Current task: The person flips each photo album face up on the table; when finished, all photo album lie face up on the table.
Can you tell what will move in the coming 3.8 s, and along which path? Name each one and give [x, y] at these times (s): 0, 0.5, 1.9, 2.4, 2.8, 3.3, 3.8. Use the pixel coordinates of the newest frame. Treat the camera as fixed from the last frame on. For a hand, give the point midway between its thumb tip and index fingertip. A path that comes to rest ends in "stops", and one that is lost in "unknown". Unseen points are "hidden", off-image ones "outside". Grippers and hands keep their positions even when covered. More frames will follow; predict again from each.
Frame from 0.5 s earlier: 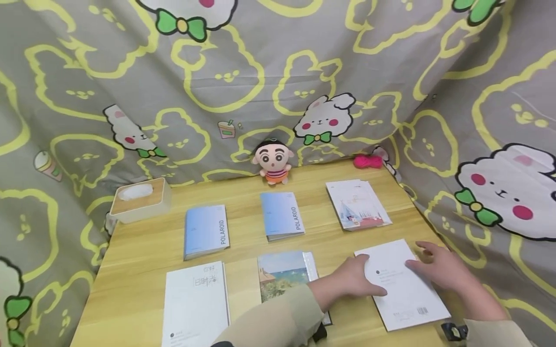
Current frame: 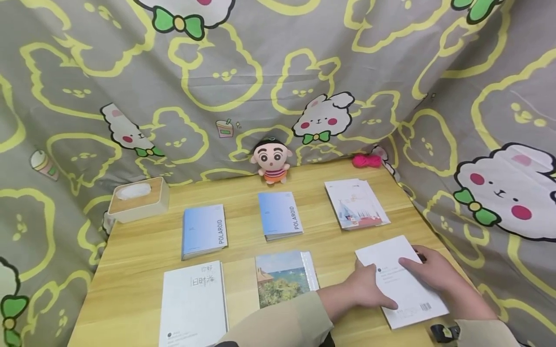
white photo album with Chinese lettering: [400, 280] [407, 272] [405, 271] [408, 269] [405, 270] [396, 275] [396, 279]
right hand: [409, 253] [416, 243] [416, 256] unknown

